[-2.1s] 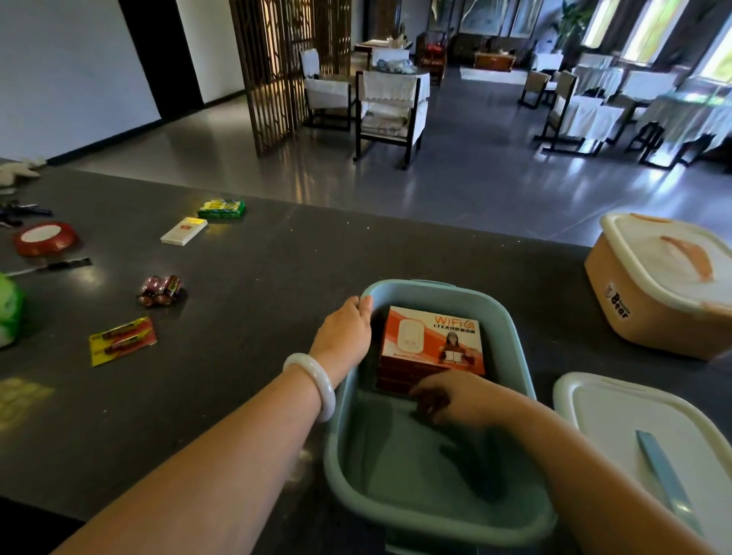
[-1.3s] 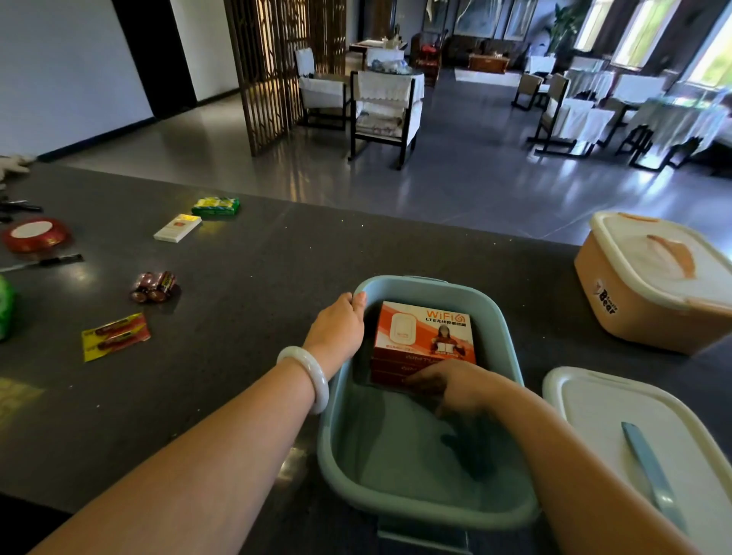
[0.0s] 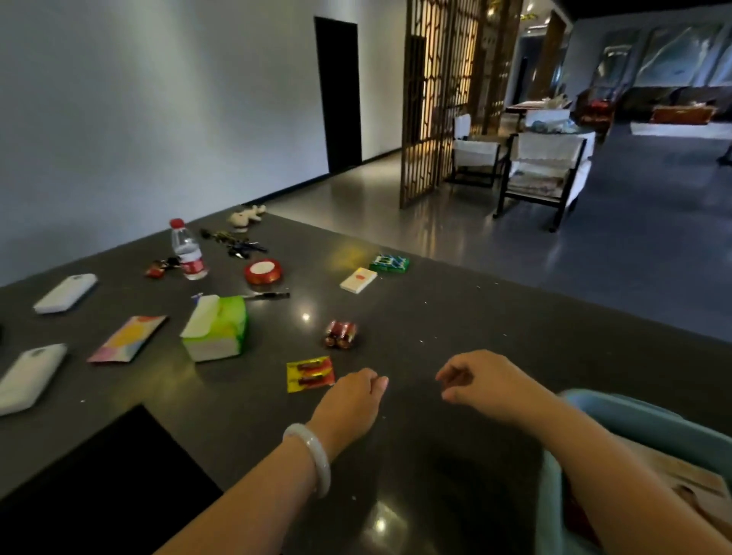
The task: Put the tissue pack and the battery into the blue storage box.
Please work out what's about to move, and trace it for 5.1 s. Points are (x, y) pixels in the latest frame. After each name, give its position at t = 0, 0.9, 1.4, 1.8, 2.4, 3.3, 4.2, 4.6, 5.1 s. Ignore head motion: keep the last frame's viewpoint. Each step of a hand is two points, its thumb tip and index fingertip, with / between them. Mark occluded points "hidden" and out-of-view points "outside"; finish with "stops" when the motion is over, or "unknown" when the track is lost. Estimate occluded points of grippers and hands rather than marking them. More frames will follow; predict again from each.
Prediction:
green tissue pack: (215, 327) (215, 327) (224, 332) (224, 333) (221, 336) (426, 317) outside outside outside
colorful flat packet: (128, 339) (128, 339) (128, 339) (128, 339) (128, 341) (348, 311) (575, 394) (591, 434) (587, 433)
left hand: (385, 378)/(382, 385) (297, 332)/(295, 308) (212, 305)/(208, 295) (207, 313)/(205, 304) (141, 344)/(111, 339) (336, 308)/(341, 306) (559, 380)/(556, 363) (571, 416)/(568, 379) (574, 413)/(557, 373)
right hand: (440, 395)/(432, 380) (316, 334)/(321, 318) (218, 311)/(245, 319) (217, 322)/(242, 318) (211, 329)/(247, 322) (434, 328)/(450, 318) outside/(667, 528) outside/(615, 541) outside/(620, 519)

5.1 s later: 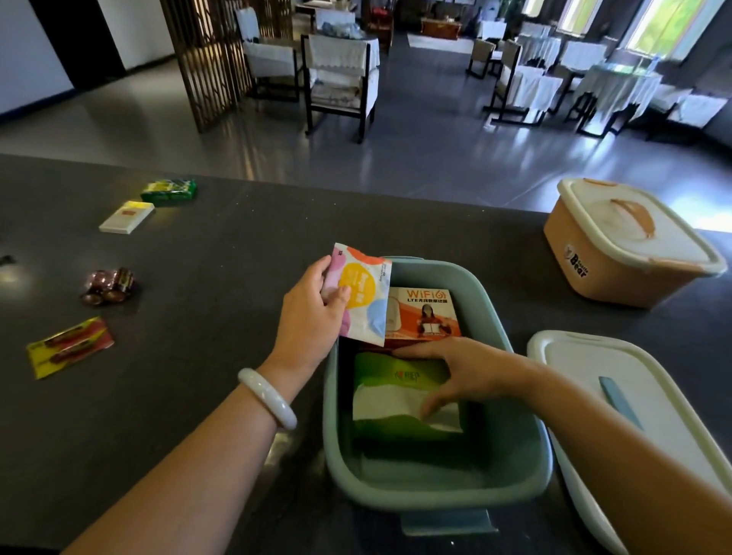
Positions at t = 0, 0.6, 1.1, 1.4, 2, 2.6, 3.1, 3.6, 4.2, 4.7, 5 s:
green tissue pack: (406, 396) (413, 396) (414, 397) (413, 396) (412, 424) stops
colorful flat packet: (358, 293) (357, 293) (358, 292) (358, 292) (410, 346) (408, 369) (415, 383) (409, 386) (405, 388) (410, 386) (412, 386)
left hand: (345, 280)/(329, 251) (343, 281)/(327, 251) (345, 281)/(330, 253) (345, 280)/(330, 253) (406, 330)/(410, 313) (385, 301)/(389, 290) (354, 311)/(352, 275) (356, 310)/(351, 272) (354, 310)/(349, 272) (350, 309)/(345, 277) (351, 310)/(345, 277)
right hand: (418, 409)/(388, 347) (429, 423)/(399, 346) (430, 427)/(404, 341) (432, 432)/(405, 344) (430, 366)/(427, 268) (422, 400)/(415, 321) (428, 414)/(419, 337) (422, 424)/(413, 337) (419, 441)/(403, 353) (418, 430)/(407, 354) (420, 441)/(407, 357)

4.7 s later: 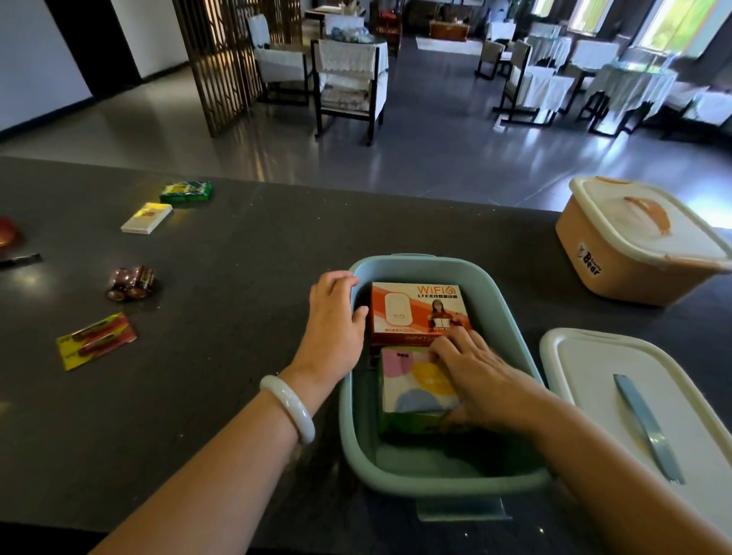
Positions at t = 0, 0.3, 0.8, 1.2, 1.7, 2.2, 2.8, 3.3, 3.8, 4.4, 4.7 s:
yellow battery card: (96, 340) (96, 340) (96, 340) (96, 340) (96, 340) (114, 333) (135, 329) (298, 290) (435, 356) (464, 384) (460, 384)
pack of large red batteries: (132, 283) (132, 283) (132, 283) (132, 283) (132, 283) (126, 283) (173, 266) (391, 241) (495, 291) (491, 296) (492, 296)
left hand: (364, 304)/(359, 272) (365, 305)/(359, 273) (357, 304)/(347, 280) (191, 324)/(174, 293) (97, 338)/(76, 306) (106, 339)/(98, 307) (122, 324)/(103, 293) (295, 279)/(285, 227) (460, 350)/(440, 301) (492, 364)/(458, 333) (464, 383)/(467, 338)
right hand: (432, 422)/(420, 349) (433, 433)/(420, 351) (389, 343)/(384, 290) (230, 315)/(216, 270) (121, 308)/(120, 261) (113, 303)/(121, 258) (149, 287)/(169, 254) (367, 270)/(388, 222) (475, 312)/(508, 270) stops

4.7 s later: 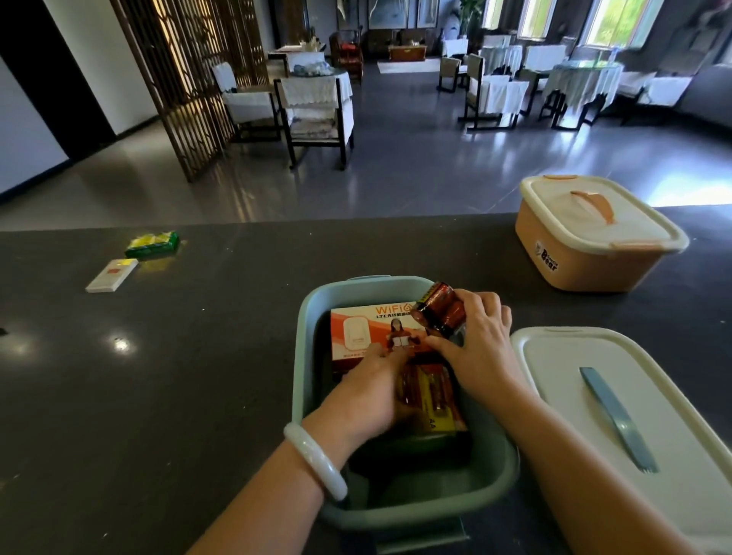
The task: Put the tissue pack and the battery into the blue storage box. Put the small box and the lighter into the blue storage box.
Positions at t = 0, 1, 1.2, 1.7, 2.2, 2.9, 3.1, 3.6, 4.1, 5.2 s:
pack of large red batteries: (440, 309) (433, 315) (419, 324) (372, 383) stops
left hand: (420, 401)/(421, 354) (380, 363)/(369, 324) (325, 350)/(299, 314) (318, 348)/(293, 316) (319, 350)/(293, 317) (319, 352)/(295, 318) (324, 353)/(299, 319) (204, 356)/(193, 331) (62, 334)/(54, 319) (125, 277)/(113, 273)
right hand: (426, 329)/(453, 283) (418, 338)/(438, 288) (410, 349)/(417, 293) (377, 413)/(356, 347) (378, 410)/(368, 345) (376, 411)/(369, 345) (371, 375)/(370, 333) (242, 329)/(235, 296) (99, 310)/(114, 283) (155, 250)/(157, 221)

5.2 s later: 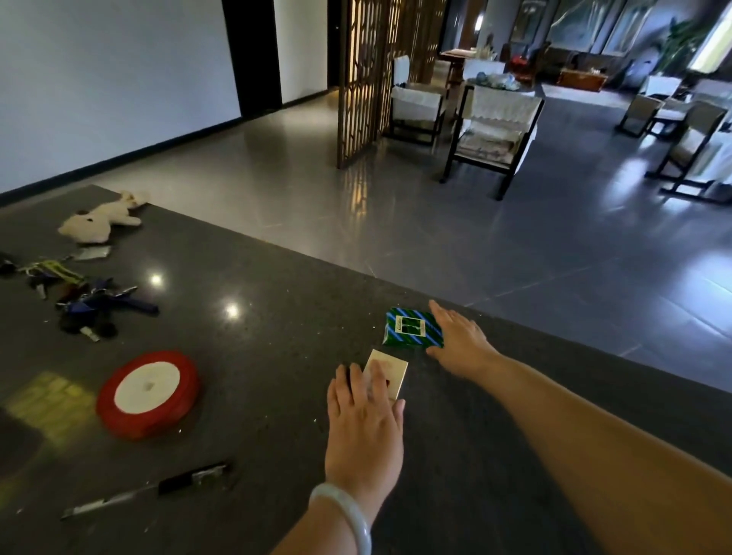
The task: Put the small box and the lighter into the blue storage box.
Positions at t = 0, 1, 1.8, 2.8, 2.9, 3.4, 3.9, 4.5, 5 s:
small white box: (384, 375) outside hidden hidden hidden hidden hidden hidden hidden
green and blue striped pack: (413, 328) outside hidden hidden hidden hidden hidden hidden hidden
left hand: (399, 406)/(372, 378) outside unknown
right hand: (425, 348)/(434, 297) outside unknown

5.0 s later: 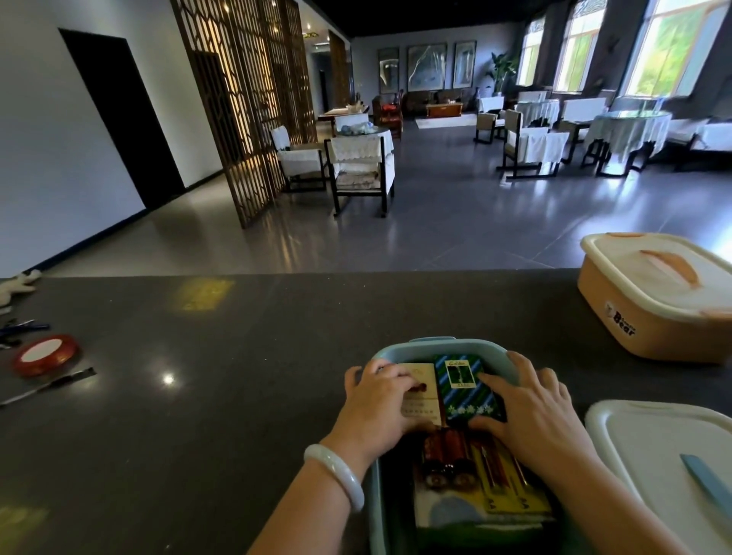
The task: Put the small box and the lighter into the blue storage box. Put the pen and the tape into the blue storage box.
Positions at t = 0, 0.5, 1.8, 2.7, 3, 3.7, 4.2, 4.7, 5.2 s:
black pen: (48, 386) (48, 386) (48, 386) (48, 386) (48, 386) (44, 390) (69, 372) (211, 334) (427, 335)
small blue tube: hidden hidden outside outside outside outside outside (173, 365) (371, 360)
left hand: (438, 415)/(424, 374) (433, 413)/(425, 373) (306, 393)/(295, 364) outside outside outside outside (164, 374)/(166, 360) (365, 367)/(373, 357)
right hand: (468, 418)/(475, 366) (467, 417)/(474, 366) (350, 396)/(344, 363) (43, 434)/(47, 404) (23, 426)/(39, 391) (60, 385)/(62, 376) (91, 371)/(90, 369) (235, 339)/(230, 333) (451, 345)/(454, 342)

